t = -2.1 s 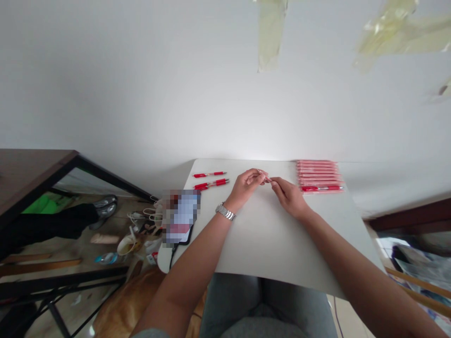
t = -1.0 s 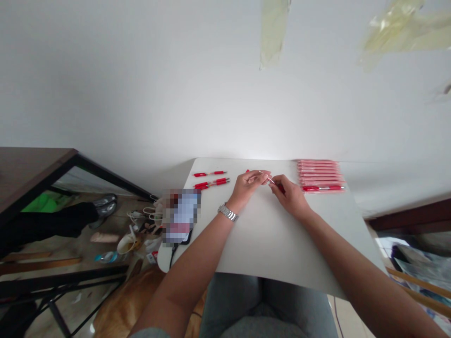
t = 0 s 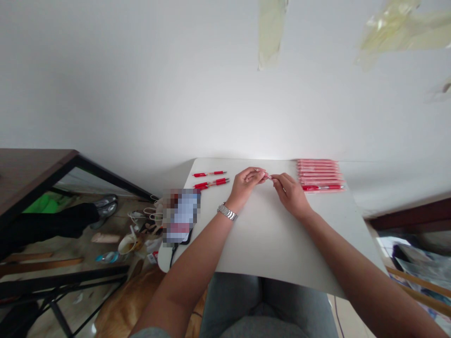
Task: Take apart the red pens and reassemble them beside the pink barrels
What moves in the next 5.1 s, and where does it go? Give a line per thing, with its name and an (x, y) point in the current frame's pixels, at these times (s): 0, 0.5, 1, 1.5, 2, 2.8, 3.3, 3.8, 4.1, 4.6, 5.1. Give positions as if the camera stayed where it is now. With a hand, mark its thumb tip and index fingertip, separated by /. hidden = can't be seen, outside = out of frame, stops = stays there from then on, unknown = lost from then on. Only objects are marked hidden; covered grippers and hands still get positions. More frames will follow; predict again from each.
clear pen barrel: (262, 173) (262, 172) (256, 169) (244, 163) (237, 169) hidden hidden hidden hidden hidden hidden
thin red ink refill: hidden (267, 174) (267, 175) (267, 174) (269, 174) (268, 174) (269, 173) (266, 175) (256, 169) (238, 163) (239, 170)
left hand: (264, 173)/(264, 173) (266, 176)/(266, 174) (261, 172)/(259, 171) (247, 164)/(244, 162) (240, 170)/(242, 165) (242, 173)/(241, 173) (255, 170)/(256, 167) (267, 177)/(268, 175) (253, 167)/(254, 167) (239, 166)/(240, 162) (241, 171)/(239, 169)

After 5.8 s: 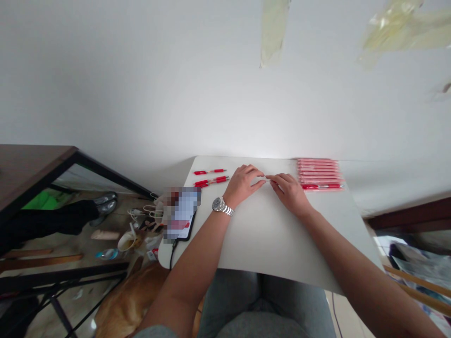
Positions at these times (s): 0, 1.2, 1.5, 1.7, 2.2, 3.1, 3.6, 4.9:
left hand: (265, 182)/(265, 178) (257, 180)/(258, 176) (257, 179)/(257, 176) (257, 179)/(257, 176) (258, 178)/(257, 176) (254, 176)/(253, 176) (256, 178)/(255, 176) (258, 179)/(257, 176)
right hand: (272, 184)/(264, 178) (281, 178)/(278, 176) (281, 178)/(279, 175) (281, 178)/(279, 175) (282, 178)/(278, 176) (279, 179)/(278, 177) (282, 177)/(279, 174) (279, 180)/(278, 178)

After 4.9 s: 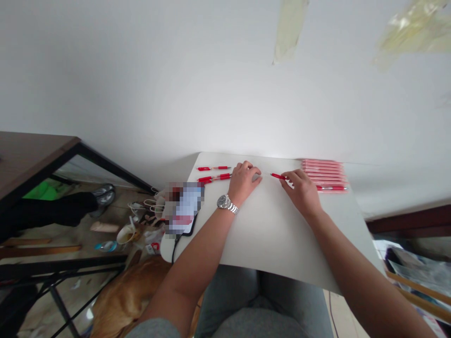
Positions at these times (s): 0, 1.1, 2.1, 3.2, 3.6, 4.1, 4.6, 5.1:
left hand: (261, 177)/(260, 175) (252, 167)/(251, 170) (240, 161)/(240, 166) (271, 175)/(269, 172) (271, 176)/(270, 174) (255, 176)/(255, 175) (254, 180)/(254, 179) (258, 180)/(257, 178)

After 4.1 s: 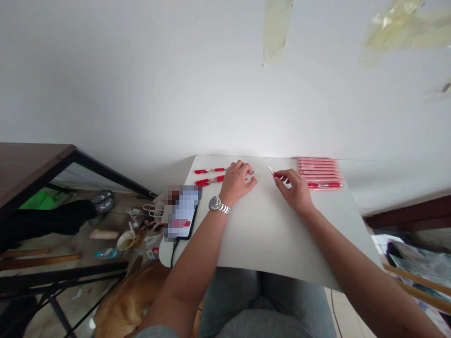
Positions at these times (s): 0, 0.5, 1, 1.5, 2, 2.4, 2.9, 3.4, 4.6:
thin red ink refill: (243, 181) (243, 181) (243, 181) (243, 181) (243, 181) (243, 181) (243, 181) (243, 181) (251, 171)
left hand: (252, 177)/(252, 175) (251, 181)/(251, 179) (255, 180)/(254, 178) (256, 177)/(257, 176) (259, 171)/(259, 168) (259, 168)/(256, 167) (262, 172)/(260, 171) (246, 164)/(248, 165) (251, 172)/(253, 172)

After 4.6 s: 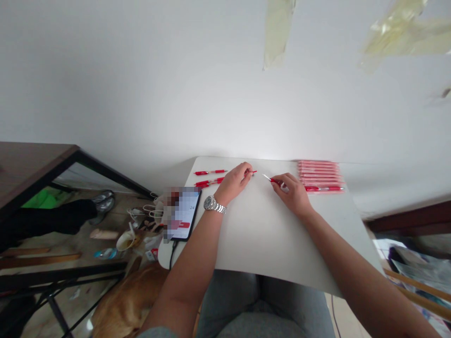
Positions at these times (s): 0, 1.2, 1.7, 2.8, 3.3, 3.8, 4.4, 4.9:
clear pen barrel: hidden hidden hidden hidden hidden (248, 162) (256, 172) (258, 173)
thin red ink refill: (251, 173) (257, 174) (241, 167) (239, 169) (239, 169) (238, 169) stops
left hand: (252, 174)/(253, 174) (259, 176)/(259, 175) (242, 168)/(245, 166) (240, 177)/(240, 176) (239, 177)/(240, 176) (249, 167)/(249, 164) (260, 172)/(258, 173) (262, 175)/(260, 174)

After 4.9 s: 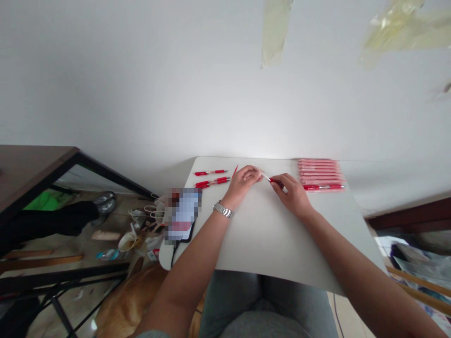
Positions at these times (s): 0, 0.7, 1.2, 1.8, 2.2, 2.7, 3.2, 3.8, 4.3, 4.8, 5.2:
red pen upper body with clip: (278, 184) (280, 182) (276, 179) (276, 179) (277, 180) (276, 182) (284, 175) stops
clear pen barrel: (259, 172) (261, 171) (260, 170) (259, 171) (260, 171) (260, 172) (269, 162) stops
left hand: (262, 174)/(260, 173) (261, 174)/(260, 173) (260, 173)/(260, 172) (260, 172)/(260, 171) (259, 171)/(259, 172) (260, 171)/(261, 173) (250, 167)/(250, 164) (249, 174)/(253, 171) (249, 174)/(250, 170) (235, 171)/(234, 169) (235, 172)/(235, 173)
right hand: (273, 184)/(270, 182) (273, 182)/(276, 179) (276, 180)/(274, 180) (275, 181)/(275, 180) (274, 182)/(273, 182) (274, 184)/(271, 189) (283, 176)/(278, 177) stops

